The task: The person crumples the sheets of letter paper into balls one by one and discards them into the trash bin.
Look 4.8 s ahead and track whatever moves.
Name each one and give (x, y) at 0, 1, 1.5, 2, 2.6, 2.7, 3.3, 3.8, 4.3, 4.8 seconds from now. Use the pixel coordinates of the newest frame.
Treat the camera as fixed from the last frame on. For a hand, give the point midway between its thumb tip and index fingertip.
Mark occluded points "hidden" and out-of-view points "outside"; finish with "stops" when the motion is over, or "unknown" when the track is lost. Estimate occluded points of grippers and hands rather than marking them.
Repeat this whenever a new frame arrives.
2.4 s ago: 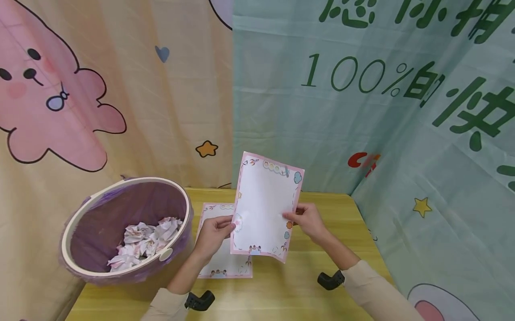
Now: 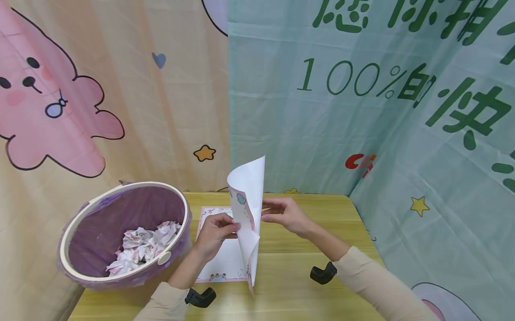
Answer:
pink-bordered letter paper sheet: (249, 218) (249, 231) (257, 209) (262, 211) (242, 204) (242, 204) (247, 217) (249, 227) (255, 220) (256, 223)
left hand: (236, 227) (241, 224) (237, 218) (254, 220) (242, 216) (240, 216) (234, 227) (231, 235) (239, 226) (240, 222)
right hand: (257, 211) (247, 233) (255, 216) (261, 217) (252, 224) (253, 223) (259, 215) (259, 218) (263, 214) (250, 233)

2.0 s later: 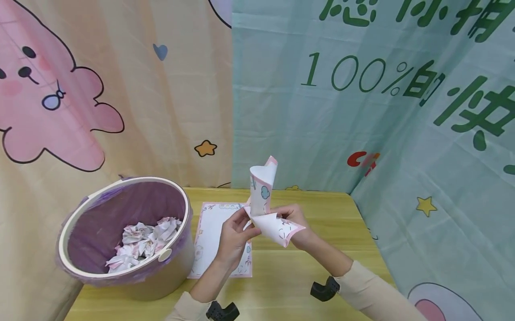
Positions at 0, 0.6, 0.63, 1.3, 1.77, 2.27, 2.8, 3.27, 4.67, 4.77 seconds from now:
pink-bordered letter paper sheet: (265, 209) (244, 201) (244, 201) (249, 215) (251, 224) (257, 218) (258, 220) (257, 219) (259, 221) (260, 226)
left hand: (256, 217) (244, 213) (242, 213) (235, 224) (233, 232) (240, 223) (242, 219) (242, 215) (251, 227) (253, 231)
right hand: (263, 215) (254, 222) (255, 221) (262, 213) (262, 216) (265, 212) (253, 231) (257, 230) (269, 215) (268, 217)

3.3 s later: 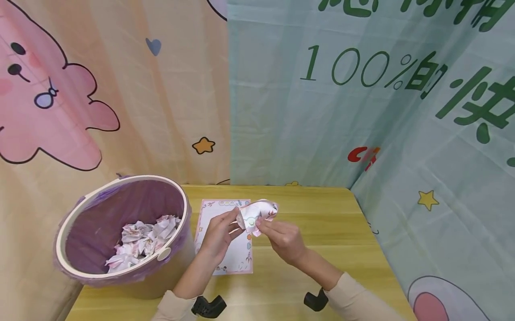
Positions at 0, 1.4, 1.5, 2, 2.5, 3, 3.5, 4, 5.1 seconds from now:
pink-bordered letter paper sheet: (257, 217) (259, 220) (260, 224) (263, 223) (267, 232) (266, 239) (266, 222) (263, 227) (257, 229)
left hand: (242, 213) (251, 226) (253, 230) (259, 228) (258, 242) (256, 241) (253, 230) (264, 237) (254, 231)
right hand: (257, 228) (269, 213) (268, 215) (269, 220) (265, 233) (264, 239) (264, 218) (260, 221) (260, 218)

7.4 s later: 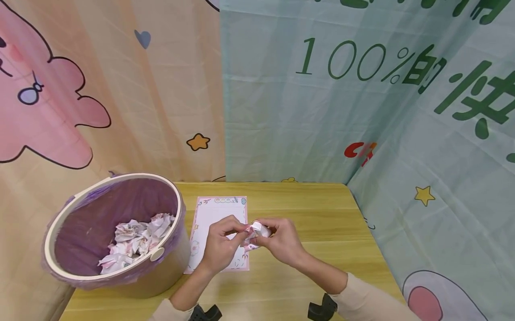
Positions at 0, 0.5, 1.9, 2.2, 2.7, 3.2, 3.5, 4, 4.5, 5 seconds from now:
pink-bordered letter paper sheet: (256, 234) (256, 229) (254, 242) (255, 244) (256, 241) (255, 229) (250, 217) (263, 207) (265, 200) (268, 200)
left hand: (249, 233) (244, 232) (248, 247) (251, 249) (255, 244) (252, 224) (245, 214) (255, 205) (256, 198) (261, 196)
right hand: (248, 235) (252, 229) (252, 246) (251, 248) (251, 245) (252, 232) (248, 223) (258, 213) (260, 204) (267, 200)

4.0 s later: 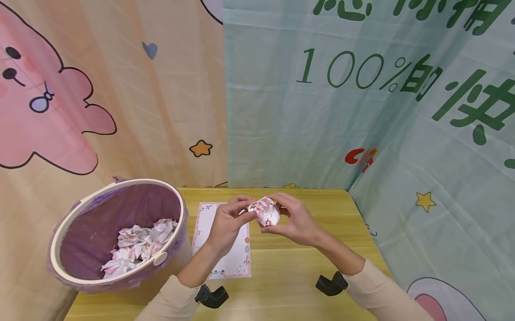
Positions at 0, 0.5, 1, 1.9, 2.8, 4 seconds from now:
pink-bordered letter paper sheet: (265, 211) (267, 204) (270, 204) (261, 194) stops
left hand: (257, 209) (258, 202) (262, 200) (258, 194) stops
right hand: (260, 217) (262, 208) (268, 204) (259, 192) (260, 200) (257, 198)

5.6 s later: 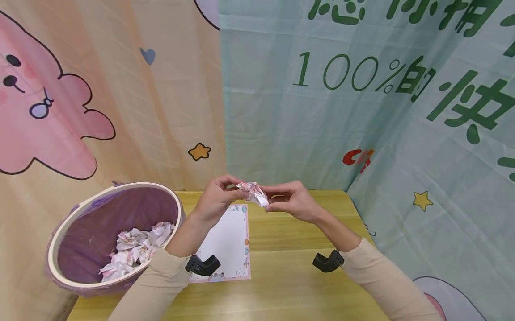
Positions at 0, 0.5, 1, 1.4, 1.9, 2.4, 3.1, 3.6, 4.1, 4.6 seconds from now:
pink-bordered letter paper sheet: (253, 193) (262, 199) (260, 199) (261, 198) (256, 198) (259, 195) (260, 199) (261, 183) (243, 169) (217, 163)
left hand: (246, 191) (252, 198) (253, 201) (256, 200) (255, 201) (258, 198) (255, 197) (254, 180) (211, 162) (128, 166)
right hand: (260, 199) (262, 203) (256, 207) (258, 203) (257, 204) (260, 199) (261, 199) (262, 182) (245, 170) (217, 163)

